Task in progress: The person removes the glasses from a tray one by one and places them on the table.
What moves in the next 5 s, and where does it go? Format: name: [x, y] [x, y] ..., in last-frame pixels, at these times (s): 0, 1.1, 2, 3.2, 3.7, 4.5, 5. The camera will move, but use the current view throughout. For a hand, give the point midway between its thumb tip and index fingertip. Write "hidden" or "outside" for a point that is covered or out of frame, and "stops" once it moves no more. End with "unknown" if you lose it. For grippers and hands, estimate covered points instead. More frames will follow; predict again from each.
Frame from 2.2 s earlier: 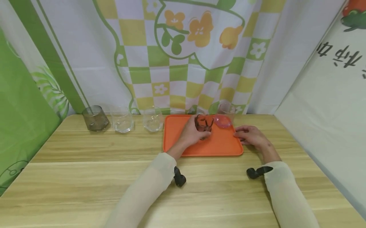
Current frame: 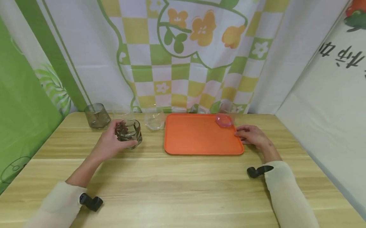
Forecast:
short smoky gray faceted glass: [129, 134] [104, 131] stops
left hand: [134, 130] [108, 128] [107, 130] [112, 120] [151, 128] [198, 130] [213, 123]

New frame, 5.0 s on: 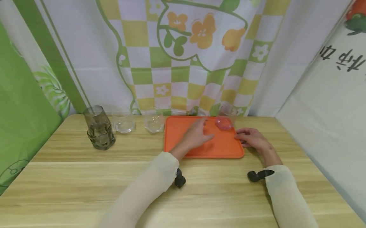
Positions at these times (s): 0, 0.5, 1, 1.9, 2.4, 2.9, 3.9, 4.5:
pink tinted glass: [225, 118] [225, 118] [228, 117] [228, 118] [228, 116] [224, 119] [196, 131] [159, 133]
left hand: [213, 126] [228, 117] [228, 114] [229, 115] [229, 116] [227, 118] [202, 130] [167, 133]

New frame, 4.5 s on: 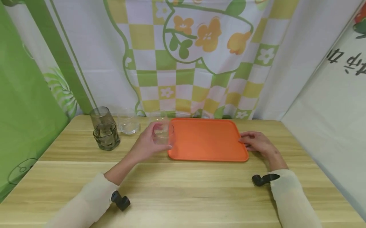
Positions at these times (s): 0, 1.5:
pink tinted glass: [164, 135] [139, 138]
left hand: [171, 135] [144, 134]

